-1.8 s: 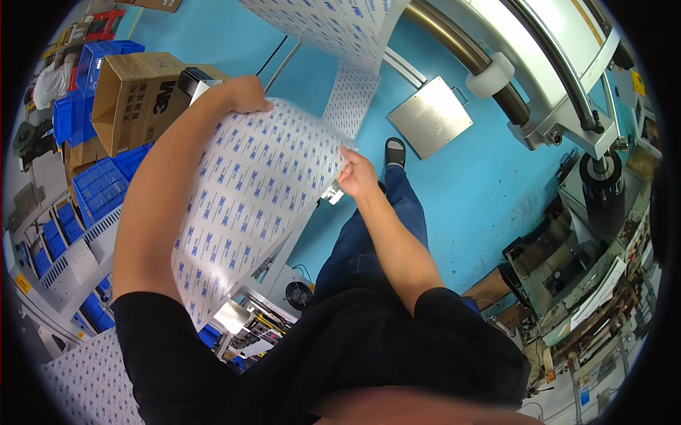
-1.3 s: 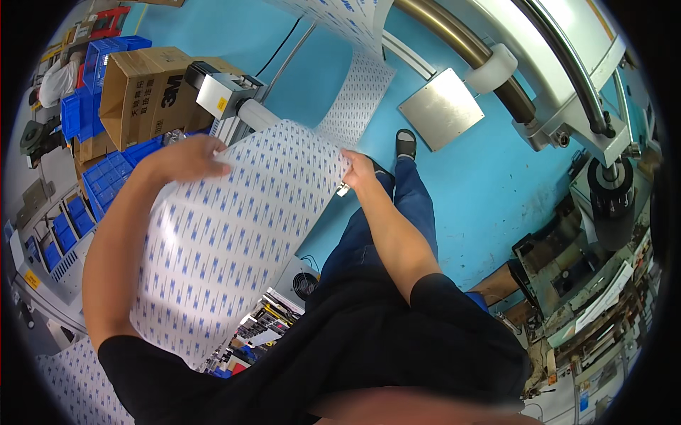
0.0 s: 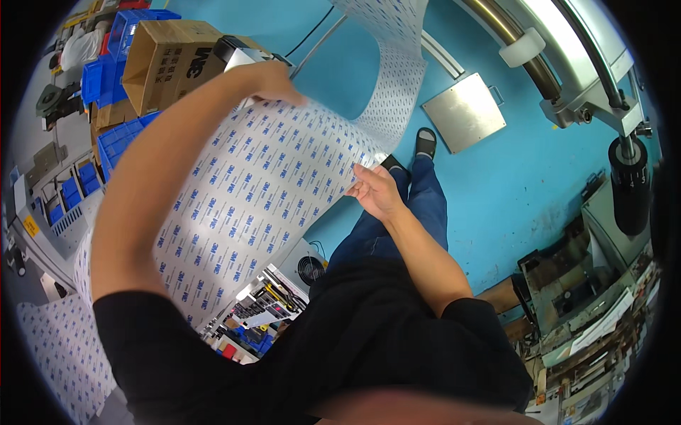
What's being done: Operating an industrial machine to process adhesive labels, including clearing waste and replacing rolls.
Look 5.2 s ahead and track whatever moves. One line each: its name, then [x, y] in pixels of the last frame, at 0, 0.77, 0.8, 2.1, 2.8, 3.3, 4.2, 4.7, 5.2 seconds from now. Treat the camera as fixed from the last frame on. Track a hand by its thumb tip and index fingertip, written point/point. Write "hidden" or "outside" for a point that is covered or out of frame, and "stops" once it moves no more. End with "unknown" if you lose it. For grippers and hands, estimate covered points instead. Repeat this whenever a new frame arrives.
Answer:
long white 3M printed adhesive web: [261, 191] [272, 168] [271, 169] [249, 168] [244, 155] [261, 174] [268, 153] [263, 152] [277, 147]
left hand: [299, 105]/[280, 90] [307, 85]/[301, 71] [306, 83]/[301, 70] [293, 80]/[292, 85] [277, 65]/[276, 69] [314, 127]/[305, 67] [281, 83]/[276, 65] [276, 69]/[271, 58] [295, 90]/[279, 53]
right hand: [359, 166]/[345, 158] [349, 155]/[340, 143] [348, 156]/[339, 144] [307, 93]/[301, 88] [337, 139]/[324, 142] [325, 135]/[331, 128] [320, 128]/[322, 123] [330, 136]/[332, 130] [334, 136]/[336, 126]

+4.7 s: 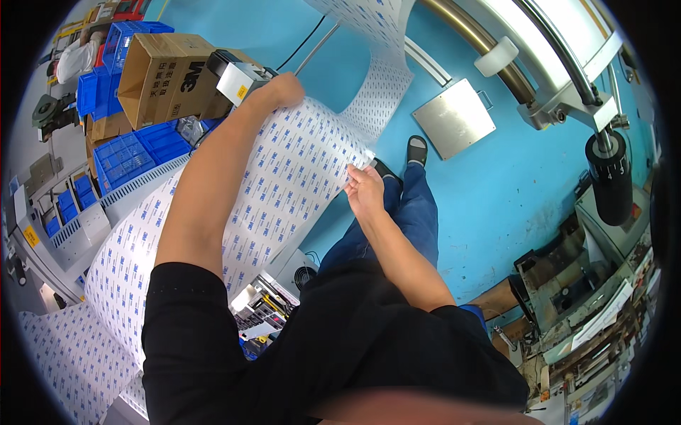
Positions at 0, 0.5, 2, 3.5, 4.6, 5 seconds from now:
long white 3M printed adhesive web: [289, 178] [303, 175] hidden hidden hidden hidden
left hand: [302, 100]/[296, 89] [320, 121]/[304, 84] [423, 253]/[411, 236] unknown
right hand: [351, 166]/[352, 160] [354, 166]/[356, 157] [514, 288]/[516, 283] unknown

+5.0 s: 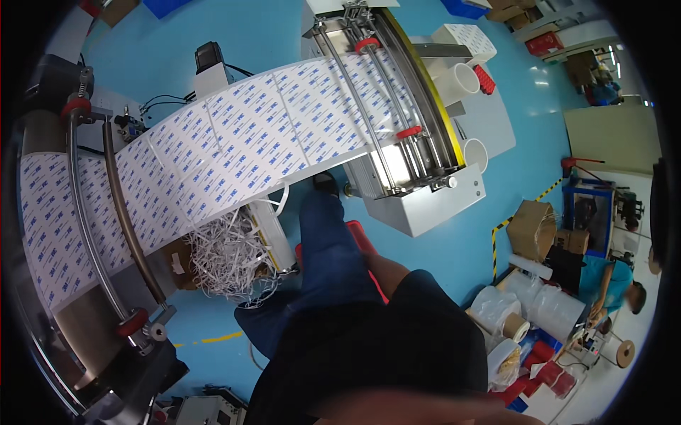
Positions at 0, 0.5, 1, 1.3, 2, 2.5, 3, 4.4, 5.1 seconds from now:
cut rectangular label sheet: hidden hidden hidden hidden hidden hidden hidden [416, 91] [451, 156]
thin white waste trim strips: [282, 200] [282, 200] [282, 200] [282, 200] [282, 200] [282, 200] [282, 200] [225, 250] [204, 258]
red plastic stool: [360, 250] [360, 241] [361, 231] stops
left hand: [159, 420]/outside [335, 201]/[338, 188] [373, 131]/[377, 114] [376, 131]/[380, 113] [344, 215]/[343, 199] outside [150, 423]/outside [175, 290]/[184, 293] [159, 314]/[167, 320]
right hand: [347, 248]/[350, 244] [460, 207]/[451, 202] [395, 108]/[391, 112] [393, 104]/[393, 111] [439, 71]/[429, 65] [391, 296]/[380, 284] [414, 224]/[408, 215] [427, 96]/[421, 98] [508, 154]/[506, 161]

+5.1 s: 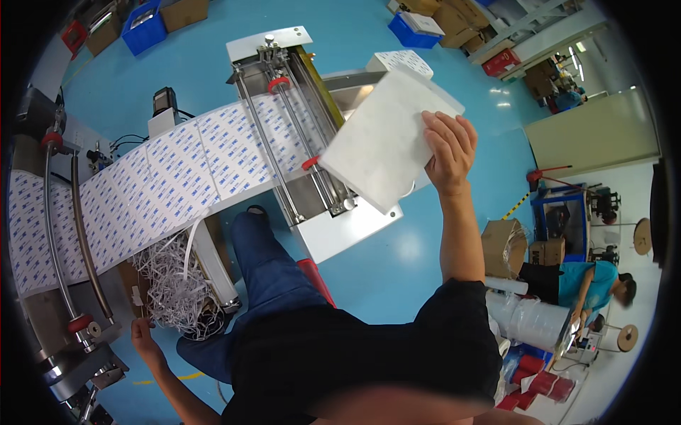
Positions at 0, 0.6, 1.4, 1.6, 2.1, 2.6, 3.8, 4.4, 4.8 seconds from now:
cut rectangular label sheet: [388, 138] [398, 142] [385, 109] [344, 121] hidden hidden hidden hidden hidden
thin white waste trim strips: [188, 255] [177, 253] [159, 277] [161, 267] [163, 290] [143, 298] [132, 300] [122, 295] [116, 288]
left hand: [141, 319]/[149, 326] [135, 321]/[143, 324] [122, 357]/[129, 361] [123, 358]/[130, 362] [131, 374]/[137, 376] [123, 380]/[128, 382] [95, 297]/[103, 297] [97, 303]/[102, 299] [100, 331]/[108, 327]
right hand: [433, 128]/[432, 133] [450, 137]/[452, 139] [388, 129]/[395, 120] [367, 135]/[368, 125] [315, 160]/[315, 143] [169, 322]/[161, 309] [103, 321]/[102, 316] [106, 326]/[105, 323] [130, 288]/[128, 285]

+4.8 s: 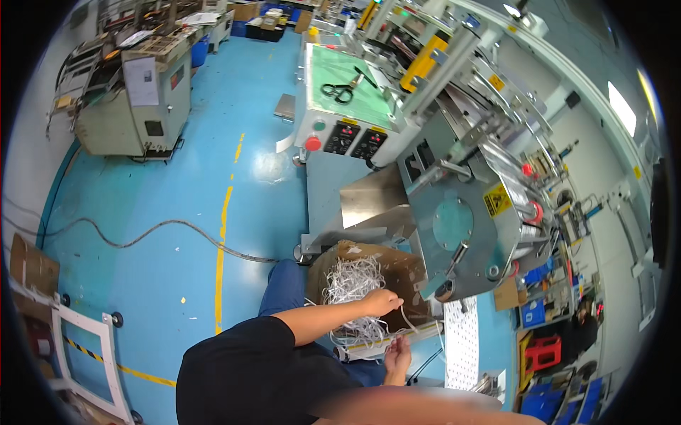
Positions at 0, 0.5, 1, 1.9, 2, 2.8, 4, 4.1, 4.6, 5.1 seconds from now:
thin white waste trim strips: [410, 326] [408, 327] [406, 319] [394, 311] [394, 311] [395, 305] [404, 318] [406, 319] [398, 329] [397, 317]
left hand: [401, 304]/[393, 306] [388, 297]/[383, 296] [390, 300]/[385, 299] [365, 289]/[365, 292] [365, 290]/[364, 292] [353, 276]/[350, 278] [401, 304]/[395, 302] [405, 299]/[395, 299] [374, 290]/[370, 291] [376, 289]/[366, 292]
right hand: [405, 340]/[405, 336] [410, 341]/[412, 339] [411, 335]/[413, 331] [419, 318]/[418, 312] [419, 318]/[418, 313] [414, 307]/[411, 304] [390, 318]/[390, 313] [393, 320]/[395, 315] [409, 322]/[413, 312] [419, 315]/[421, 308]

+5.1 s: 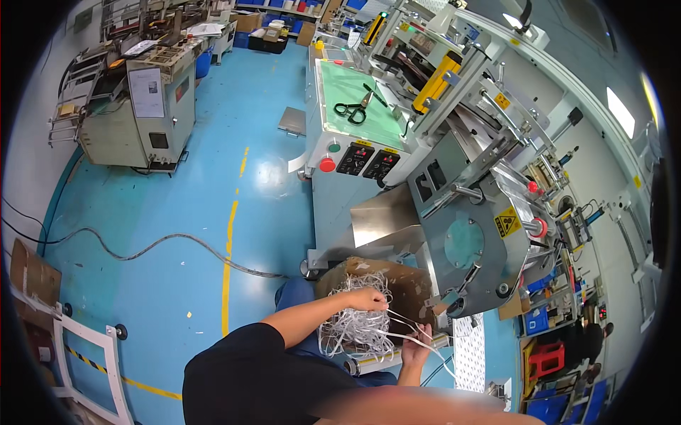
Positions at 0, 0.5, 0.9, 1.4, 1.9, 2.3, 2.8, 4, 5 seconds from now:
thin white waste trim strips: [406, 334] [406, 333] [407, 330] [400, 333] [402, 329] [402, 327] [398, 323] [403, 347] [409, 338]
left hand: [387, 307]/[377, 310] [383, 310]/[374, 311] [379, 306]/[371, 306] [336, 198]/[318, 180] [330, 169]/[311, 143] [327, 168]/[311, 143] [327, 168]/[312, 143] [410, 324]/[400, 323] [357, 264]/[357, 276]
right hand: [428, 331]/[429, 324] [431, 330]/[429, 327] [434, 327]/[431, 324] [407, 314]/[402, 312] [410, 312]/[405, 311] [410, 310]/[406, 309] [398, 304]/[394, 303] [364, 309]/[365, 307] [419, 326]/[415, 319]

